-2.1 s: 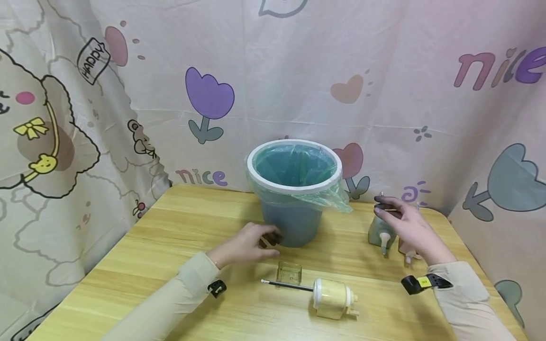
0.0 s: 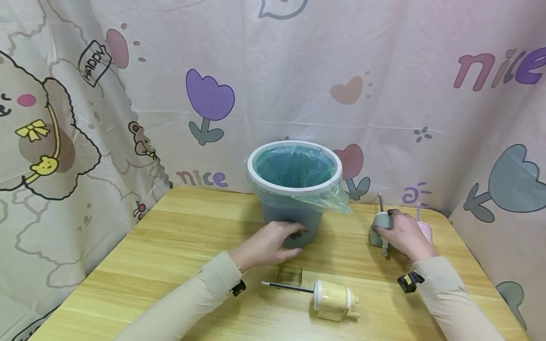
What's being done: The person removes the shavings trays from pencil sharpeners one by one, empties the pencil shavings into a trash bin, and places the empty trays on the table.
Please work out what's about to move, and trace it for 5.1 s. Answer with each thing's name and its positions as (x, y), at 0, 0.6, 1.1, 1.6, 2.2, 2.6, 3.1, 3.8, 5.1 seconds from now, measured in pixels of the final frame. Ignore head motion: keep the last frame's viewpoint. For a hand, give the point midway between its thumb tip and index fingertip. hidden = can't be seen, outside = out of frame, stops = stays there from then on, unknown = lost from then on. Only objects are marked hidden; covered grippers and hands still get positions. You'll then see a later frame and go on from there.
green pencil sharpener with pencil: (381, 230) (378, 231) (377, 232) (382, 225) (393, 216) (397, 215) (390, 218) (361, 228) (333, 240)
clear gray shavings tray: hidden hidden hidden hidden (373, 215) (374, 213) (364, 216) (336, 226) (309, 248)
left hand: (299, 244) (301, 245) (300, 244) (297, 242) (302, 240) (304, 239) (308, 240) (304, 238) (309, 250)
right hand: (379, 221) (378, 226) (376, 229) (384, 221) (399, 210) (400, 208) (393, 212) (362, 221) (326, 236)

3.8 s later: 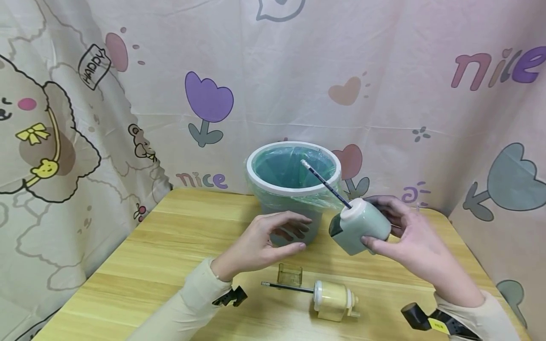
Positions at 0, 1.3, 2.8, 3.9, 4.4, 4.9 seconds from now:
green pencil sharpener with pencil: (360, 227) (332, 240) (323, 243) (321, 242) (330, 239) (338, 235)
clear gray shavings tray: (335, 226) (308, 248) hidden (300, 251) (301, 247) (300, 240)
left hand: (303, 238) (308, 250) (303, 252) (297, 251) (293, 246) (289, 241)
right hand: (361, 220) (325, 236) (316, 243) (315, 241) (324, 238) (333, 233)

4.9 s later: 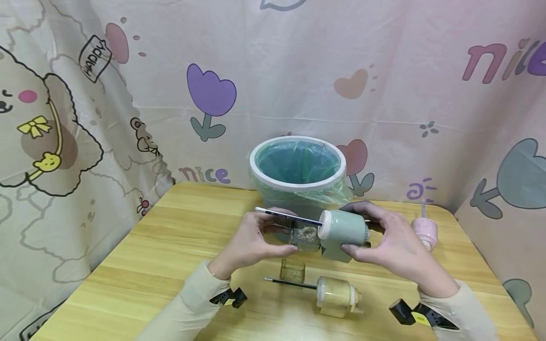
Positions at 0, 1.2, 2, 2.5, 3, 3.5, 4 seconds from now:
green pencil sharpener with pencil: (343, 233) (381, 247) (394, 246) (395, 251) (390, 245) (381, 235) (377, 233)
clear gray shavings tray: (304, 237) (299, 231) (300, 232) (294, 226) (289, 219) (285, 215) (285, 215)
left hand: (292, 238) (285, 231) (287, 233) (280, 226) (273, 220) (270, 216) (269, 216)
right hand: (338, 231) (377, 245) (393, 244) (393, 249) (389, 243) (382, 234) (376, 232)

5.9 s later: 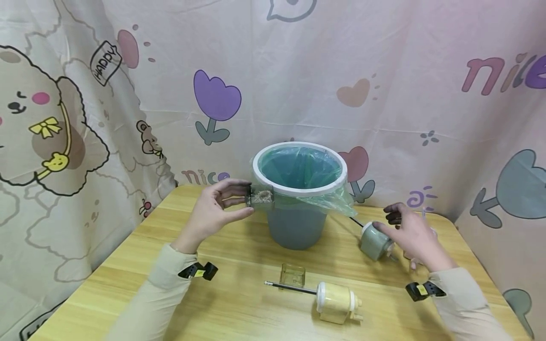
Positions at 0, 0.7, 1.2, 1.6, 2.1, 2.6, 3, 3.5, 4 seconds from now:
clear gray shavings tray: (260, 197) (250, 172) (259, 159) (267, 157) (275, 160) hidden hidden hidden hidden
left hand: (244, 199) (233, 172) (245, 160) (256, 157) (267, 160) (274, 158) stops
right hand: (377, 218) (350, 180) (340, 173) stops

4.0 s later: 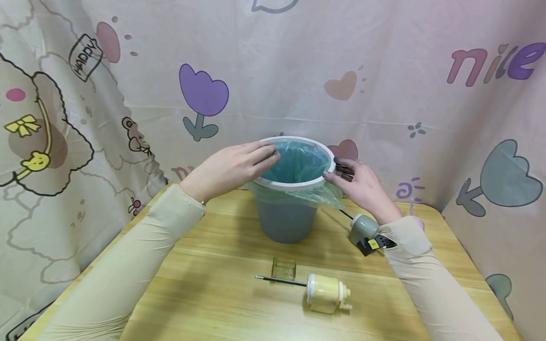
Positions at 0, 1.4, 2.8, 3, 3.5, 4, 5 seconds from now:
clear gray shavings tray: hidden (270, 164) (326, 229) (329, 231) (336, 237) (337, 242) (337, 248)
left hand: (261, 157) (257, 167) (314, 230) (318, 231) (327, 238) (328, 245) (325, 252)
right hand: (326, 166) (332, 173) (364, 200) (366, 205) (371, 211) (374, 215) (376, 219)

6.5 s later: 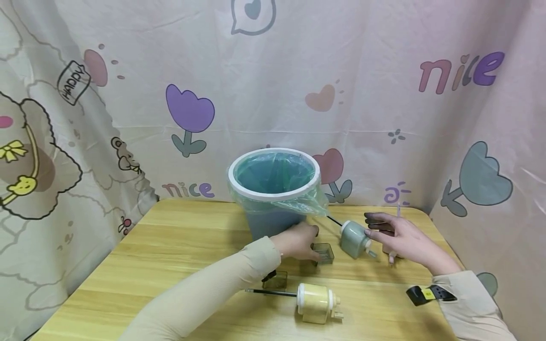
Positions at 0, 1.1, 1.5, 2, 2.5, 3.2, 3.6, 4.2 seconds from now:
blue trash bin with green liner: (275, 198) (265, 197) stops
left hand: (314, 253) (299, 234) (296, 236) (292, 238) (286, 240) (275, 247) (268, 247) (264, 247)
right hand: (362, 225) (378, 219) (389, 221) (394, 225) (394, 227) (392, 231) (399, 233) (406, 233)

